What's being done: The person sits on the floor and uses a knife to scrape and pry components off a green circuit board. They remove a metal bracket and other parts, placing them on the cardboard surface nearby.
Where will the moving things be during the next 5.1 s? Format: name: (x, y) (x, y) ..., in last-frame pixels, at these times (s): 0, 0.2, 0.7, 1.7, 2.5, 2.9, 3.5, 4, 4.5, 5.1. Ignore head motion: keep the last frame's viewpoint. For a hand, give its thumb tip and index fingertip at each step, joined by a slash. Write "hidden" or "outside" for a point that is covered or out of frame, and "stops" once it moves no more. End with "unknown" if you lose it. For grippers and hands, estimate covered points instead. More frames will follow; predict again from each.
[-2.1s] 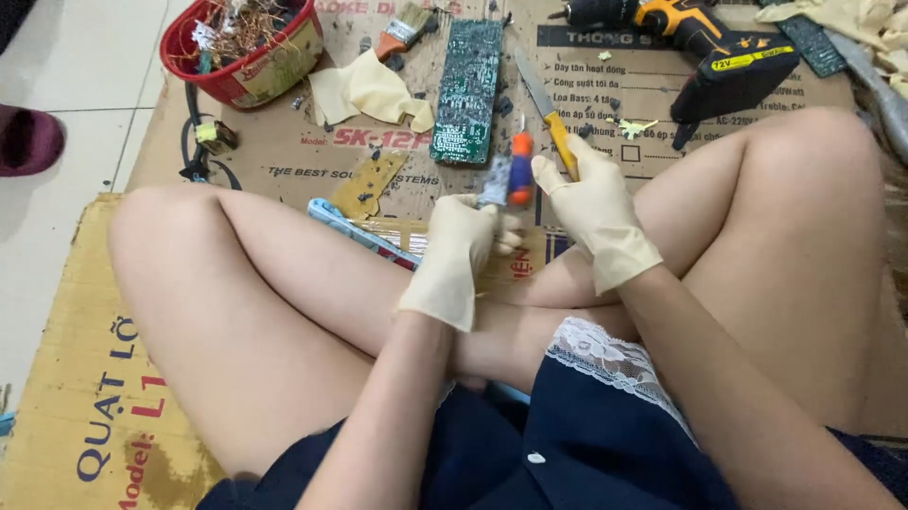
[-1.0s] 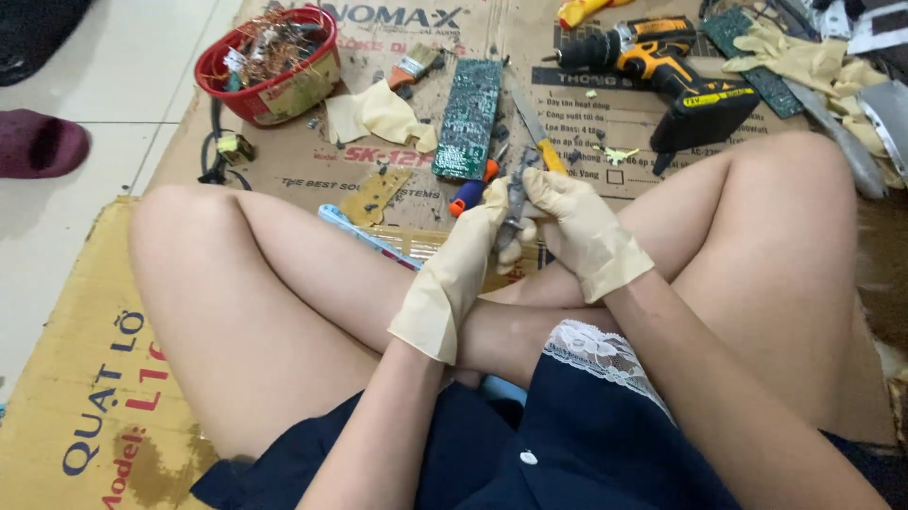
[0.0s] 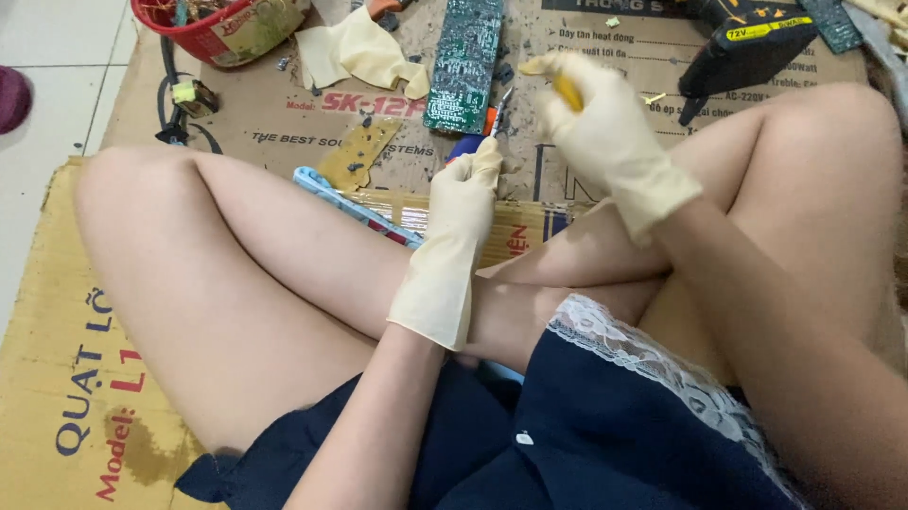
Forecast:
yellow-handled knife: (562, 85) (506, 131) (512, 126) (501, 137) (528, 115) (537, 118) (526, 137) (522, 134) (521, 132) (536, 142)
flat grey metal bracket: (498, 127) (506, 136) (508, 132) (499, 136) (499, 137) (502, 147) stops
left hand: (492, 148)/(503, 177) (495, 149)/(513, 168) (497, 145)/(513, 174) (497, 144)/(502, 164) (507, 153)/(508, 157) (517, 169)/(498, 165) (479, 188)/(488, 131) (477, 196)/(487, 132) (473, 190)/(487, 137) (503, 164)/(476, 118)
right hand: (548, 102)/(537, 75) (523, 146)/(512, 98) (531, 143)/(515, 94) (519, 155)/(505, 98) (545, 121)/(524, 110) (542, 100)/(516, 109) (529, 148)/(499, 110) (527, 144)/(496, 110) (532, 147)/(504, 116) (542, 115)/(530, 167)

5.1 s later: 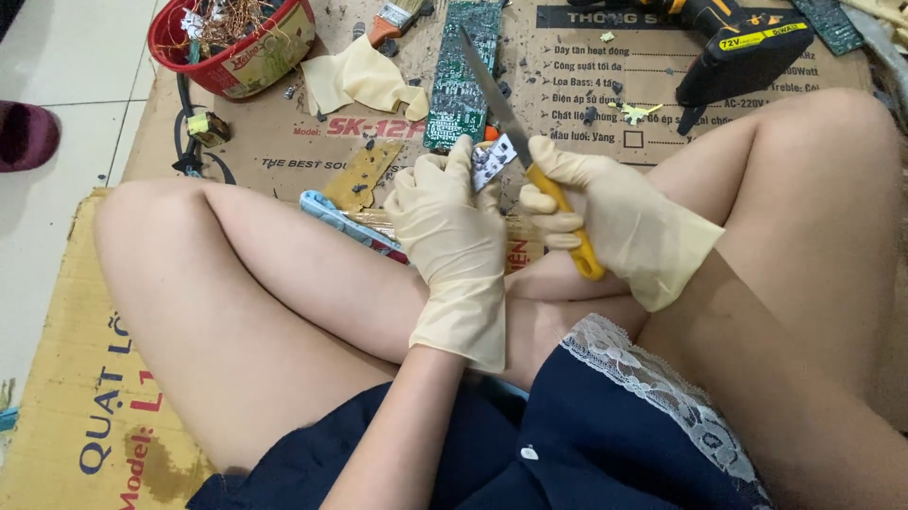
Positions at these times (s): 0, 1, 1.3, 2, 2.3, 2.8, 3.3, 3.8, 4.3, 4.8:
yellow-handled knife: (524, 156) (508, 142) (511, 135) (519, 131) (511, 157) (513, 142) (504, 162) (500, 169) (499, 178) (510, 161)
left hand: (496, 177)/(466, 135) (480, 158)/(489, 156) (480, 164)/(497, 165) (479, 170)/(497, 176) (479, 173)/(494, 185) (477, 172)/(496, 190) (482, 175)/(499, 195) (507, 178)/(486, 167) (500, 195)/(479, 200) (496, 189)/(497, 163)
right hand: (528, 130)/(519, 181) (525, 153)/(513, 109) (522, 155)/(511, 112) (524, 145)/(524, 118) (519, 162)/(509, 123) (531, 156)/(514, 120) (515, 167)/(501, 131) (515, 175)/(506, 122) (510, 191)/(502, 121) (519, 176)/(532, 117)

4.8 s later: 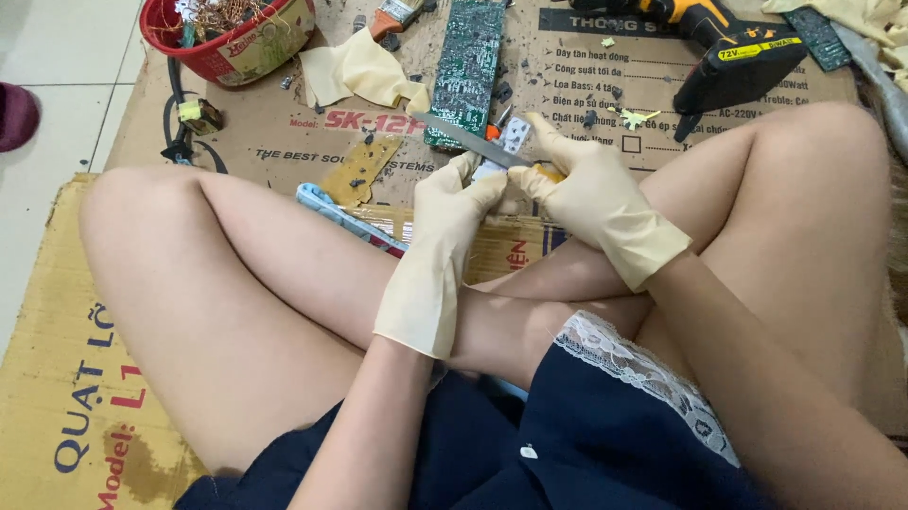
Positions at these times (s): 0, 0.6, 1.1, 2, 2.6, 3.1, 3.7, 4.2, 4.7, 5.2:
yellow-handled knife: (511, 160) (515, 149) (504, 158) (502, 172) (504, 174) (501, 190) (516, 167) (522, 152) (522, 154) (524, 164)
flat grey metal bracket: (499, 154) (497, 154) (481, 162) (482, 168) (480, 173) (482, 184) (492, 161) (495, 151) (495, 160) (495, 165)
left hand: (497, 188)/(498, 162) (464, 167)/(468, 161) (458, 165)/(462, 159) (465, 179)/(469, 174) (464, 183)/(468, 184) (467, 187)/(473, 184) (471, 173)/(473, 165) (470, 167)/(474, 164) (486, 170)/(484, 162) (486, 174)/(485, 165)
right hand: (520, 176)/(534, 117) (530, 147)/(516, 195) (519, 162)/(507, 212) (516, 159)/(510, 201) (512, 183)/(507, 217) (508, 168)/(512, 212) (532, 135)/(531, 203) (523, 165)/(536, 189) (531, 167)/(551, 189) (529, 177)/(552, 190)

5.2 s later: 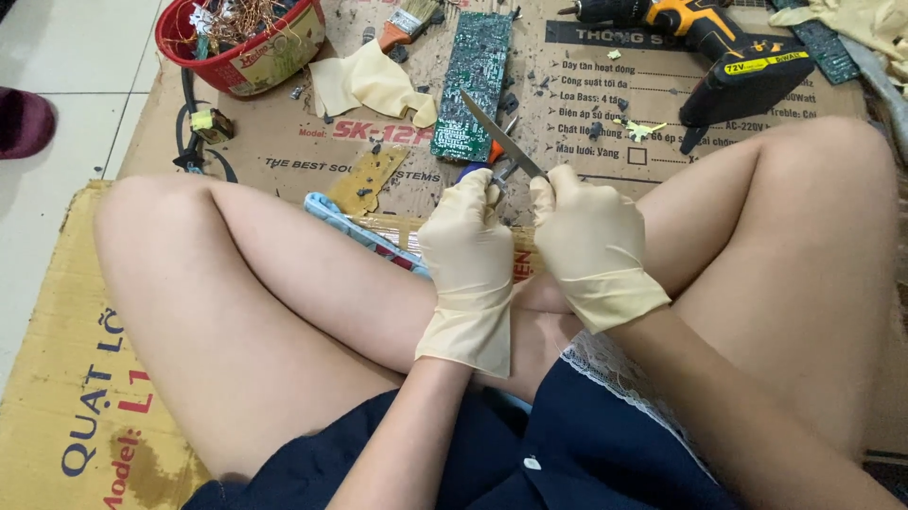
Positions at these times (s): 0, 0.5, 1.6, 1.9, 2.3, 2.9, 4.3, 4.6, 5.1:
yellow-handled knife: (532, 170) (523, 190) (513, 202) (577, 145) (527, 158) (518, 178) (621, 114) (628, 115) (607, 132)
flat grey metal bracket: (504, 171) (500, 193) (501, 189) (507, 154) (500, 156) (499, 167) (538, 129) (547, 130) (517, 147)
left hand: (495, 180)/(494, 171) (485, 193)/(492, 189) (504, 187)/(491, 181) (474, 167)/(476, 158) (477, 168)/(477, 158) (477, 178)/(481, 167) (504, 169)/(498, 155) stops
right hand: (538, 183)/(559, 196) (532, 195)/(534, 235) (523, 174)/(536, 220) (584, 145)/(566, 175) (531, 182)/(537, 195) (529, 190)/(523, 226) (592, 114)/(582, 131) (604, 114)/(589, 131) (569, 130)/(566, 146)

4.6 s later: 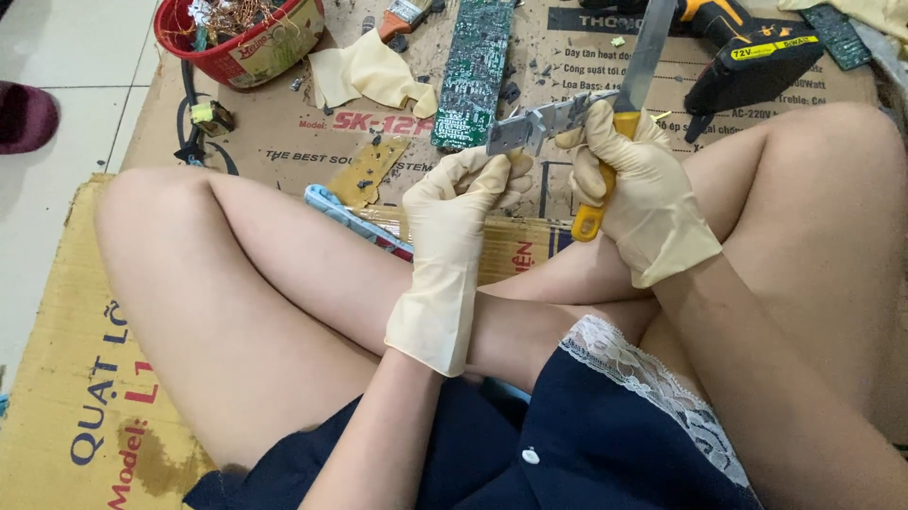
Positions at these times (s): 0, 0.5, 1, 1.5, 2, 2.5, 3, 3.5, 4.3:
yellow-handled knife: (629, 105) (606, 123) (608, 123) (562, 109) (544, 131) (539, 155) (553, 151) (544, 154) (558, 145)
flat grey metal bracket: (545, 122) (515, 140) (533, 154) (500, 146) (498, 162) (499, 171) (506, 169) (497, 172) (495, 167)
left hand: (502, 162)/(497, 154) (504, 161)/(493, 148) (481, 155)/(498, 162) (497, 167)/(486, 138) (499, 176)/(490, 143) (495, 179)/(491, 152) (503, 181)/(500, 155) (501, 181)/(496, 162) (512, 175)/(497, 174)
right hand: (603, 104)/(588, 122) (568, 121)/(565, 138) (566, 128)/(564, 136) (580, 113)/(546, 165) (553, 147)/(540, 190) (548, 165)/(542, 213) (557, 142)/(547, 201) (545, 170)/(551, 214) (554, 157)/(555, 195)

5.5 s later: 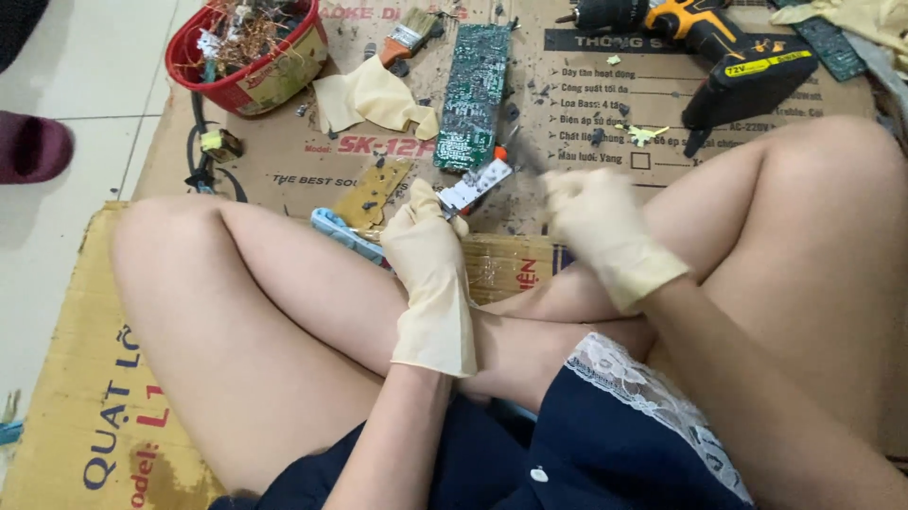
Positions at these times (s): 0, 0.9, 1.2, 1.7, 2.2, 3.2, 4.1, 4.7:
yellow-handled knife: (533, 163) (506, 155) (521, 142) (530, 140) (528, 143) (513, 174) (496, 198) (490, 201)
flat grey metal bracket: (474, 186) (502, 155) (503, 161) (503, 161) (508, 162) (497, 184) (508, 149) (501, 150)
left hand: (427, 181)/(454, 203) (473, 172)/(485, 185) (472, 178)/(484, 187) (468, 174)/(482, 188) (501, 184)/(499, 179) (469, 177)/(494, 222) (464, 180)/(463, 173) (454, 167)/(453, 167)
right hand: (543, 192)/(541, 219) (518, 164)/(524, 113) (530, 159)/(525, 120) (541, 157)/(533, 120) (543, 162)/(537, 120) (511, 189)/(527, 122) (511, 188)/(516, 242) (507, 182)/(499, 242)

